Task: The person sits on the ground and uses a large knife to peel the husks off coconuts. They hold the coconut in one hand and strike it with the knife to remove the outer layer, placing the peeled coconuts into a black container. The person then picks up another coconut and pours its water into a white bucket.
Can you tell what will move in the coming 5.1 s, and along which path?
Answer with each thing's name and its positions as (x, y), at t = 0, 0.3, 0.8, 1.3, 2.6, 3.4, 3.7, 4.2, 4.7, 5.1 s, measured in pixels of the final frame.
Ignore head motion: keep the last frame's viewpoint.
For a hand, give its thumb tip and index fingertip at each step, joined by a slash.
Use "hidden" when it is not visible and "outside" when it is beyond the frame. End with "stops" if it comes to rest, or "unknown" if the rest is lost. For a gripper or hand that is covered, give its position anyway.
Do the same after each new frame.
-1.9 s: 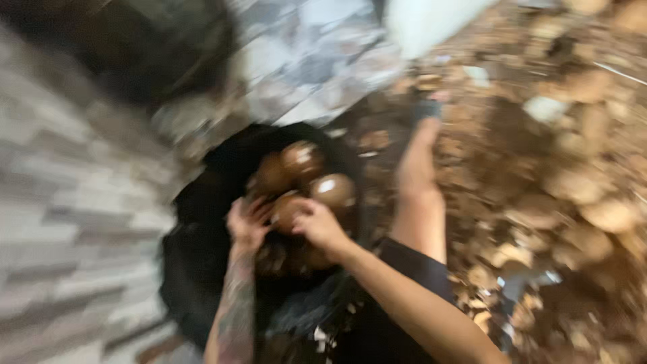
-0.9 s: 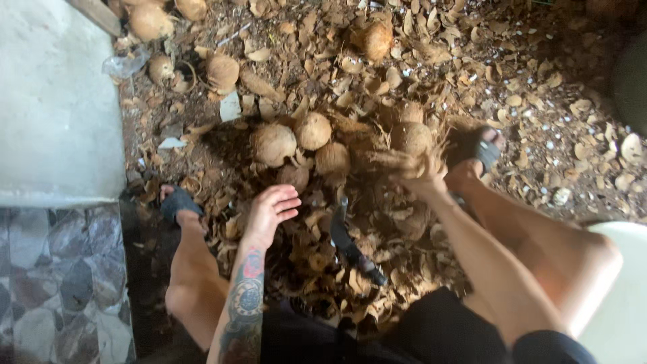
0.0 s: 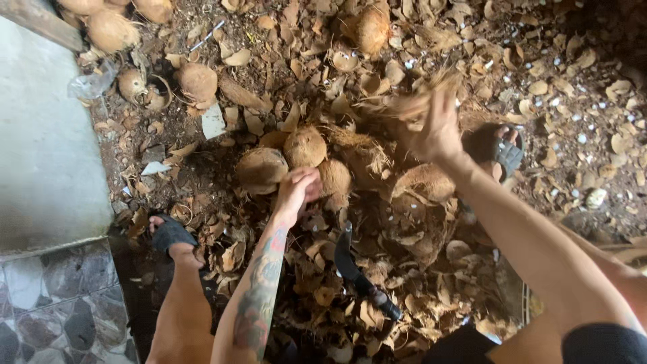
orange-brown tufted coconut: (372, 28) (372, 28) (372, 28) (372, 28) (367, 42) (359, 118) (374, 96) stops
clump of coconut husk: (409, 103) (383, 88) hidden hidden hidden hidden hidden hidden hidden hidden
curved piece of coconut husk: (422, 181) (430, 184) (424, 162) (443, 95) hidden hidden hidden hidden hidden hidden
tuft of coconut husk: (366, 157) (366, 157) (366, 157) (366, 157) (366, 157) (366, 157) (366, 157) (366, 157) (366, 157) (388, 177)
left hand: (315, 174)/(317, 172) (350, 146)/(358, 127) (365, 150)/(368, 147) (353, 137)/(358, 124) (308, 163)/(292, 146) (277, 190)/(274, 178) (235, 220)/(233, 214) (268, 260)/(268, 249) (289, 237)/(289, 228) (372, 200)/(379, 168)
right hand: (398, 136)/(422, 99) (409, 207)/(388, 187) (432, 165)/(406, 155) (466, 127)/(458, 119) (352, 65)/(378, 14) (362, 151)/(375, 109) (378, 154)/(391, 128) (405, 257)/(422, 213) (440, 215)/(432, 206) (458, 98)/(456, 90)

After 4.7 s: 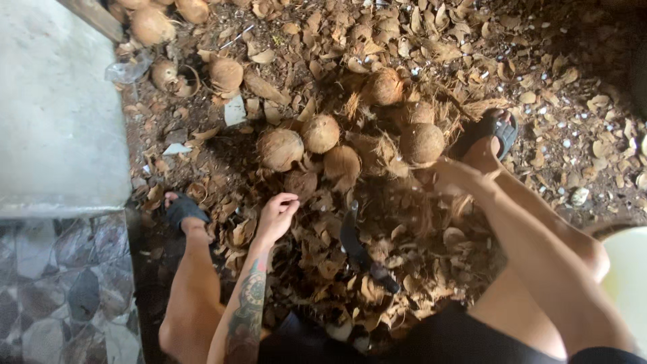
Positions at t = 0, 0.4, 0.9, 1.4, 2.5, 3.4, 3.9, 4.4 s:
brown fibrous coconut: (403, 195) (403, 195) (403, 195) (402, 197) (342, 288) (338, 300) (344, 278) (296, 261)
tuft of coconut husk: (387, 156) (392, 162) (377, 96) hidden hidden hidden hidden hidden
long strip of coconut husk: hidden hidden hidden hidden hidden (306, 343) (500, 122) (461, 106)
left hand: (299, 206)/(299, 201) (376, 182)/(384, 152) (366, 96)/(365, 85) (298, 202)/(282, 189) (332, 250)/(347, 246) (334, 250)/(359, 231) (309, 277)/(343, 251) (264, 251)/(285, 240)
right hand: (436, 198)/(429, 192) (455, 96)/(454, 90) (458, 167)/(459, 171) (401, 225)/(409, 235) (322, 304)/(317, 283) (405, 213)/(346, 231) (621, 116)/(589, 113) (457, 148)/(477, 135)

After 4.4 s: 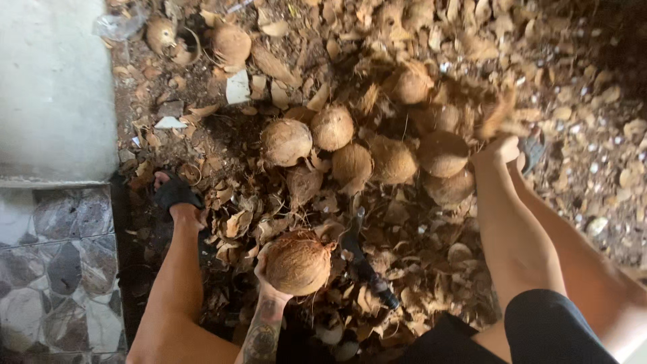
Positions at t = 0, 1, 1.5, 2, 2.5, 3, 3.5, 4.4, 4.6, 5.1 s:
large curved knife: hidden (364, 229) (354, 300) (346, 284) (446, 332) (374, 303) (356, 303) outside (379, 301) (349, 298)
brown fibrous coconut: (297, 264) (288, 268) (303, 266) (304, 261) (302, 269) (299, 270) (302, 261) (304, 269) (297, 278) (301, 268)
long strip of coconut husk: (497, 113) (489, 131) stops
left hand: (264, 250)/(287, 239) (258, 266)/(275, 257) (274, 269)/(294, 258) (280, 264)/(294, 252) (278, 268)/(300, 261) (265, 271)/(287, 261) (273, 270)/(293, 258) (275, 269)/(301, 258) (269, 281)/(278, 265) (265, 270)/(281, 255)
right hand: (481, 156)/(505, 144) (371, 284)/(377, 280) (368, 355)/(366, 346) (362, 352)/(374, 353) outside outside outside outside (374, 341)/(382, 351) (360, 358)/outside

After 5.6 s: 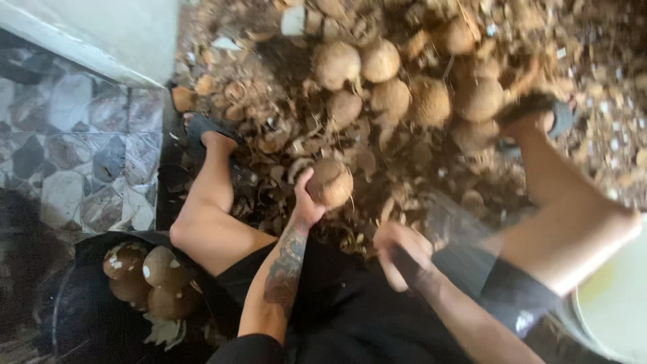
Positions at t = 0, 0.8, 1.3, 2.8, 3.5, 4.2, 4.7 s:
large curved knife: (455, 238) (381, 216) (364, 207) (383, 189) (414, 199) (460, 278) (392, 193)
left hand: (311, 173)/(328, 172) (309, 175)/(321, 171) (307, 169)/(322, 169) (299, 168)/(317, 169) (300, 171)/(309, 171) (298, 165)/(316, 165) (291, 168)/(313, 165)
right hand: (408, 296)/(416, 305) (379, 253)/(387, 270) (374, 249)/(381, 258) (389, 248)/(395, 255) (394, 259)/(398, 268) (386, 262)/(388, 259) (390, 253)/(393, 265)

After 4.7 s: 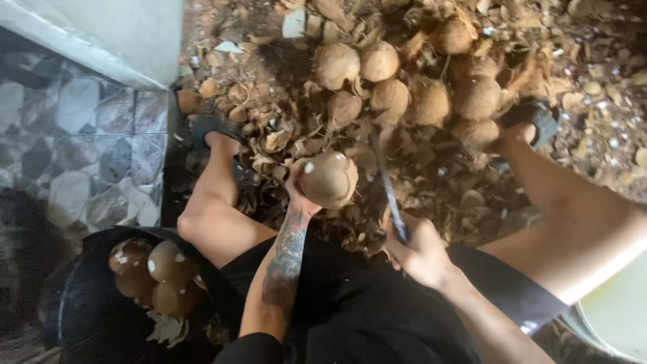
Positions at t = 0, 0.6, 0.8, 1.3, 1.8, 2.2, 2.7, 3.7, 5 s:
large curved knife: (389, 189) (360, 203) (363, 210) (380, 183) (377, 200) (368, 206) (447, 206) outside (595, 313)
brown fibrous coconut: (329, 179) (328, 176) (335, 177) (325, 173) (332, 181) (331, 176) (345, 133) outside outside
left hand: (292, 167)/(313, 165) (311, 165)/(325, 163) (325, 166)/(328, 163) (302, 165)/(309, 157) (311, 173)/(326, 169) (332, 182)/(320, 166) (311, 137)/(344, 119) outside outside
right hand: (387, 247)/(390, 259) (367, 253)/(376, 265) (373, 260)/(376, 263) (385, 244)/(393, 250) (379, 248)/(385, 258) (382, 249)/(385, 261) (422, 290)/(425, 302) outside (557, 353)/(555, 360)

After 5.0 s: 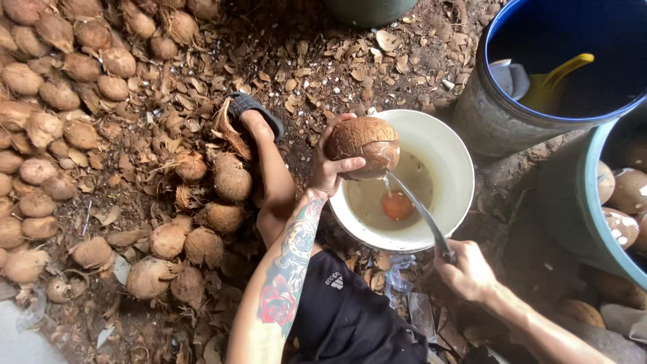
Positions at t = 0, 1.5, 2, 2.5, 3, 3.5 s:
large curved knife: (423, 212) (437, 204) (438, 207) (436, 205) (433, 208) (431, 207)
left hand: (360, 167)/(350, 124) (376, 173)/(356, 113) (377, 176)/(358, 114) (374, 179)/(355, 116) (373, 183)/(354, 119) (373, 186)/(354, 122)
right hand: (440, 267)/(446, 274) (442, 246)/(452, 267) (446, 244)/(455, 265) (447, 246)/(456, 260) (443, 247)/(451, 259) (438, 241)/(450, 259)

